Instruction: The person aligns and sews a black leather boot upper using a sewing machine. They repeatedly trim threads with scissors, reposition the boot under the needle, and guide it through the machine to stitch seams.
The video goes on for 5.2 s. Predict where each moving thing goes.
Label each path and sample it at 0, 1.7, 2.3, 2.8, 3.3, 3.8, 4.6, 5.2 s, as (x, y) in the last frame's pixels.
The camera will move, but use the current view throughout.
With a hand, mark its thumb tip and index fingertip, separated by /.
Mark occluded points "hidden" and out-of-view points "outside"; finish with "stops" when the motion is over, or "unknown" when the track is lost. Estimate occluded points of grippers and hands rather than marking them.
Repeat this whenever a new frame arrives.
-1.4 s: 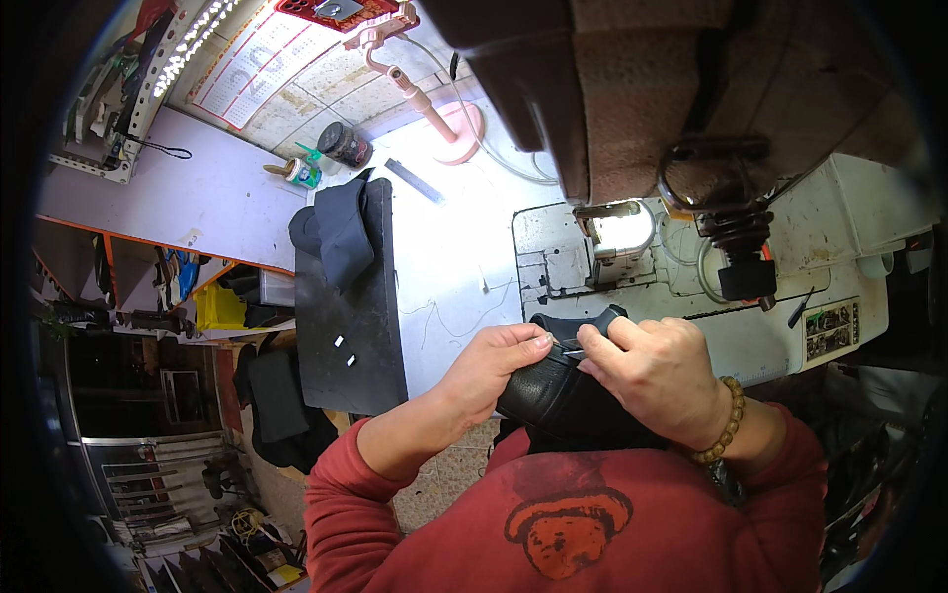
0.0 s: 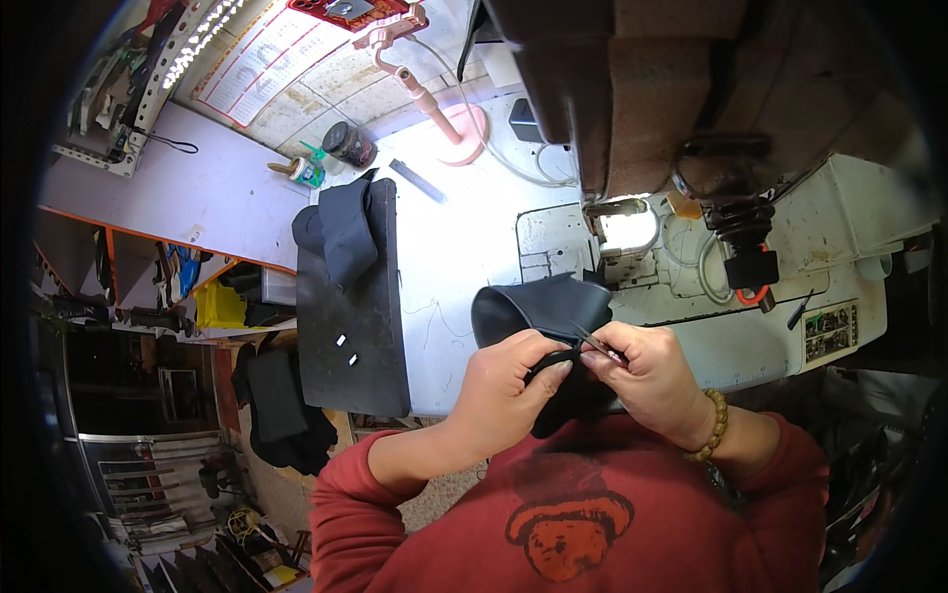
black leather boot upper: (551, 334) (547, 336) (579, 366) (552, 326) (572, 362) (571, 353) (574, 313) (538, 315)
small metal thread snips: (603, 348) (563, 364) (620, 354) (572, 367) (603, 355) (583, 366) (651, 328) (644, 320)
left hand: (564, 368)/(568, 350) (551, 370)/(558, 359) (543, 350)/(565, 342) (556, 372)/(570, 357) (543, 360)/(562, 347) (554, 368)/(568, 357) (557, 390)/(570, 367) (551, 407)/(569, 405)
right hand: (587, 356)/(595, 357) (579, 364)/(590, 358) (600, 361)/(612, 361) (582, 365)/(600, 359) (593, 360)/(602, 358) (584, 364)/(605, 363) (614, 341)/(631, 321) (607, 336)/(614, 328)

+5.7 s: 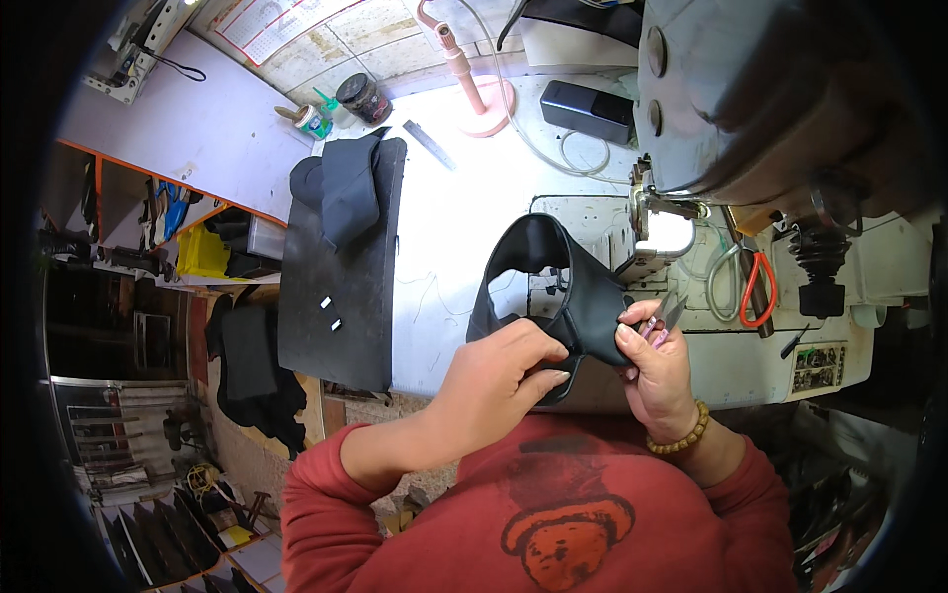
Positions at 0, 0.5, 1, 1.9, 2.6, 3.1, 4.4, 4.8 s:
black leather boot upper: (555, 304) (558, 303) (556, 305) (511, 288) (519, 287) (517, 295) (542, 368) (550, 360)
small metal thread snips: (661, 322) (665, 321) (666, 326) (629, 336) (620, 333) (614, 332) (620, 307) (601, 363)
left hand: (553, 372)/(558, 352) (551, 358)/(546, 358) (560, 386)/(577, 367) (524, 361)/(533, 350) (530, 362)/(537, 351) (526, 339)/(525, 336) (523, 358)/(507, 346) (537, 341)/(521, 335)
right hand: (620, 329)/(627, 315) (619, 331)/(628, 319) (623, 336)/(634, 322) (601, 332)/(614, 309) (579, 358)/(588, 351) (579, 335)/(594, 309) (591, 319)/(600, 327) (576, 359)/(593, 347)

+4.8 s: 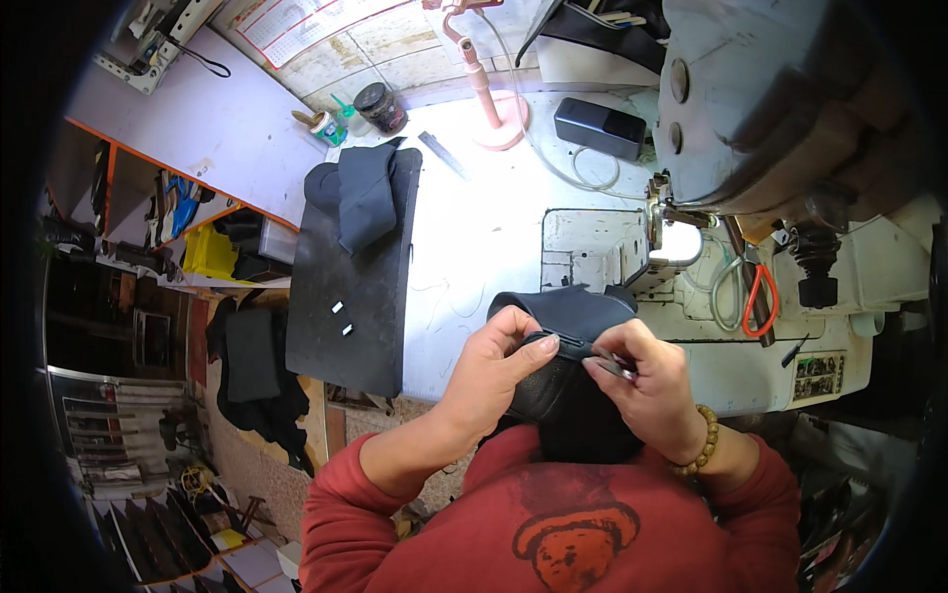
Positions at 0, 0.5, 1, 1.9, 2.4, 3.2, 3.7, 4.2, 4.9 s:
black leather boot upper: (566, 363) (566, 347) (513, 360) (491, 373) (482, 378) (578, 333) (570, 374) (535, 407) (592, 399)
small metal thread snips: (616, 365) (641, 348) (504, 417) (517, 397) (539, 421) (702, 332) stops
left hand: (553, 345)/(538, 339) (549, 345)/(530, 332) (478, 294)/(507, 283) (440, 320)/(502, 328) (432, 324)/(501, 334) (488, 280)/(519, 277) (526, 405)/(549, 342) (475, 416)/(537, 361) (563, 421)/(584, 363)
right hand: (590, 362)/(607, 351) (609, 342)/(622, 332) (500, 437)/(483, 378) (536, 387)/(543, 387) (542, 411)/(544, 400) (692, 353)/(685, 310) (608, 396)/(584, 369) (571, 422)/(576, 412) (625, 389)/(608, 364)

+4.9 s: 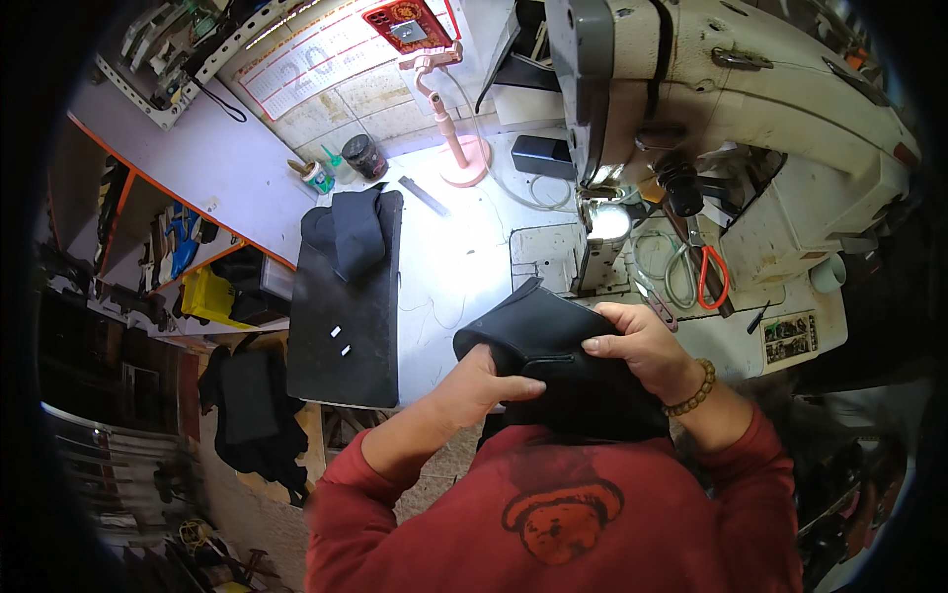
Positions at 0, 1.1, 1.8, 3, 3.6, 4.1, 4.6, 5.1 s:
black leather boot upper: (560, 363) (605, 308) (601, 297) (609, 289) (596, 277) (605, 280) stops
sewing machine handwheel: (914, 175) (914, 175) (922, 195) hidden (918, 171) stops
left hand: (538, 384)/(550, 338) (568, 289)/(570, 273) (566, 282)/(573, 275) (575, 254)/(582, 250) (579, 247)/(591, 243) (578, 251)/(591, 247) (578, 239)/(592, 237) (574, 236)/(589, 229)
right hand: (585, 348)/(568, 331) (626, 273)/(621, 248) unknown

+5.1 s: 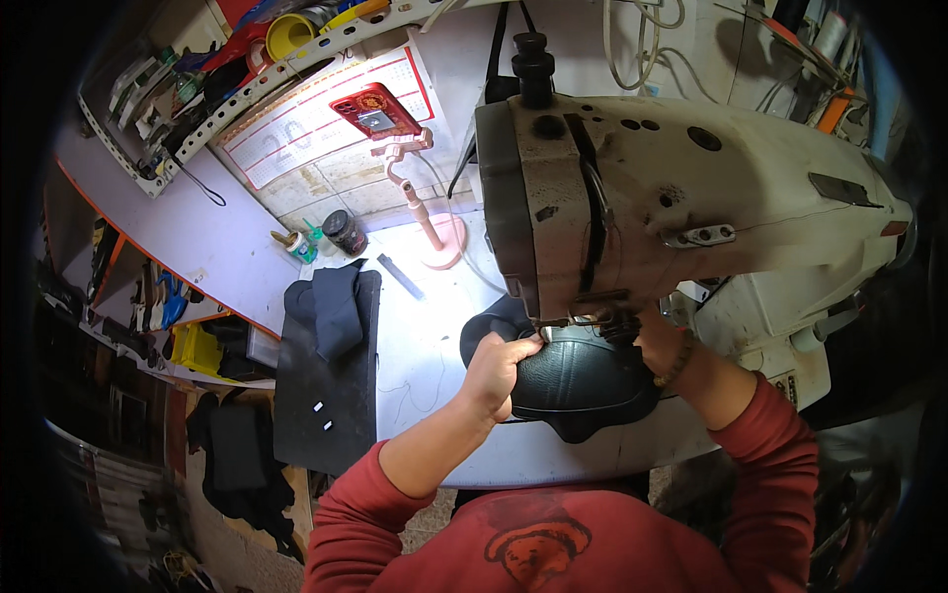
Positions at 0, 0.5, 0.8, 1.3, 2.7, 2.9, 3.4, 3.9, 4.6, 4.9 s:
black leather boot upper: (570, 377) (559, 377) (548, 375) (574, 366) (578, 377) stops
right hand: (587, 313)/(571, 291) (565, 346)/(568, 309) (569, 363)/(573, 343) (533, 426)/(540, 420) (753, 360)/(766, 333) (893, 214)/(897, 191) (910, 202)/(908, 183) (918, 221)/(916, 207) (908, 241)/(897, 231) (909, 189)/(906, 173)

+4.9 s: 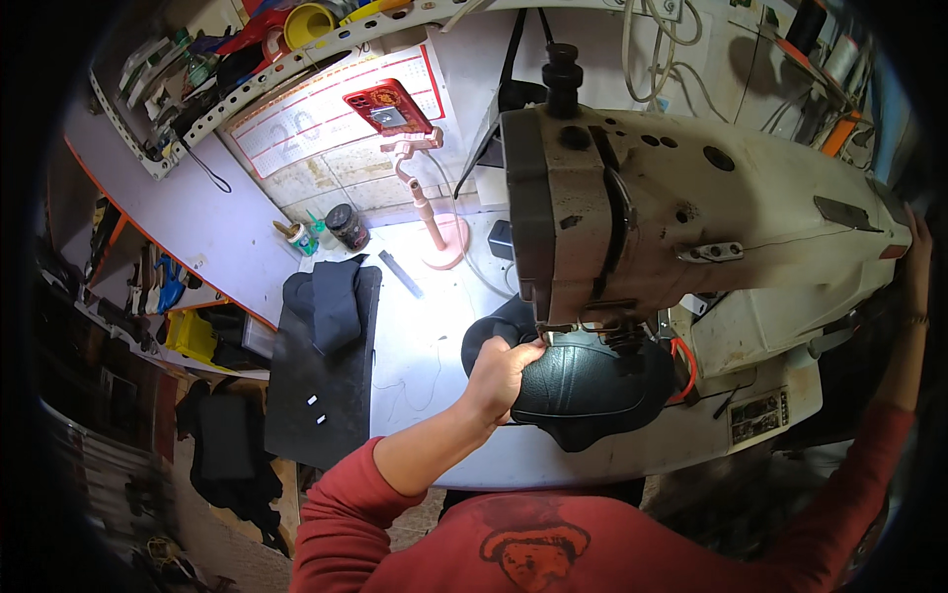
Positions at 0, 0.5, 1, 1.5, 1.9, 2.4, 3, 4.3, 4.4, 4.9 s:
left hand: (541, 339)/(556, 343) (540, 345)/(554, 341) (537, 348)/(548, 334) (539, 348)/(552, 337) (539, 345)/(554, 341) (542, 345)/(554, 332) (542, 343)/(555, 339) (536, 341)/(553, 353) (537, 342)/(553, 355) (517, 340)/(530, 338)
right hand: (910, 213)/(908, 197) (913, 238)/(916, 223) (617, 372)/(619, 346) (598, 358)/(610, 351) (592, 349)/(593, 334) (909, 193)/(912, 189) (909, 276)/(903, 266) unknown

